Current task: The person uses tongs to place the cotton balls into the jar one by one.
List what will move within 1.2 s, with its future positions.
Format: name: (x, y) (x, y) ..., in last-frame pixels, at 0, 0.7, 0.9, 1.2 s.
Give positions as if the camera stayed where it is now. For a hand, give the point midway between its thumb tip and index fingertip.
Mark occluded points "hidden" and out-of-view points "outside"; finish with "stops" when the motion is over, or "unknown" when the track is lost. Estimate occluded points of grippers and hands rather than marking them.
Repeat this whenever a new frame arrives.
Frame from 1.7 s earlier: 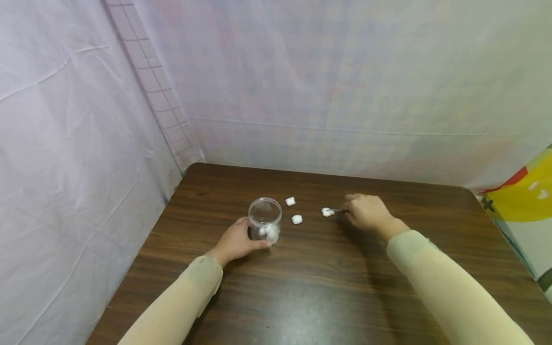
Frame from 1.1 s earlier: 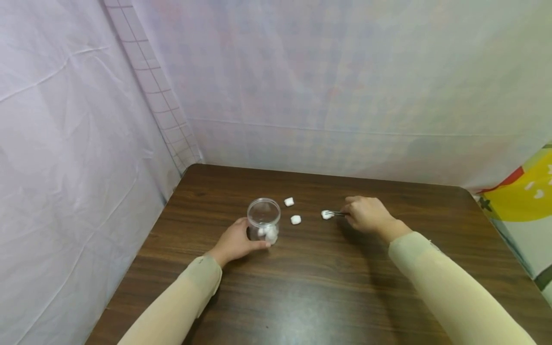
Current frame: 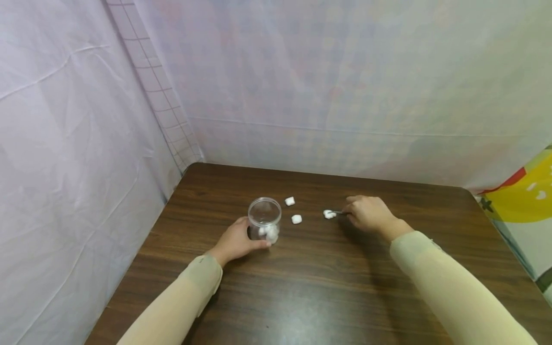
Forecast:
metal tweezers: (342, 213) (342, 208) (333, 205) (316, 197)
white cotton ball: (329, 214) (327, 210) (319, 207) (301, 199)
right hand: (353, 213) (352, 209) (345, 206) (330, 199)

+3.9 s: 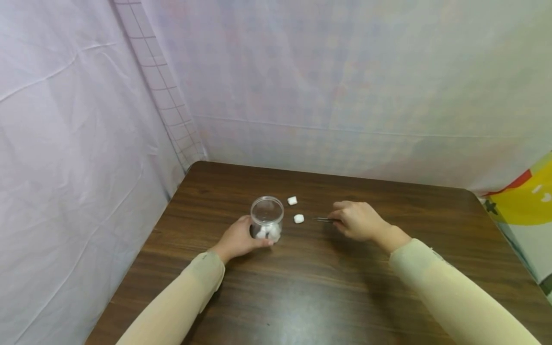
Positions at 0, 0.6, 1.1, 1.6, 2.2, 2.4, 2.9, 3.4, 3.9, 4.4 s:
metal tweezers: (329, 219) (320, 218) (315, 216) (313, 216) (313, 216) (314, 215) (322, 208) (310, 201) (290, 205) (287, 208)
white cotton ball: (298, 218) (298, 218) (298, 218) (298, 218) (299, 218) (300, 218) (306, 210) (294, 204) (273, 208) hidden
right hand: (338, 219) (330, 218) (327, 216) (326, 216) (325, 216) (328, 215) (335, 210) (326, 202) (306, 203) (304, 207)

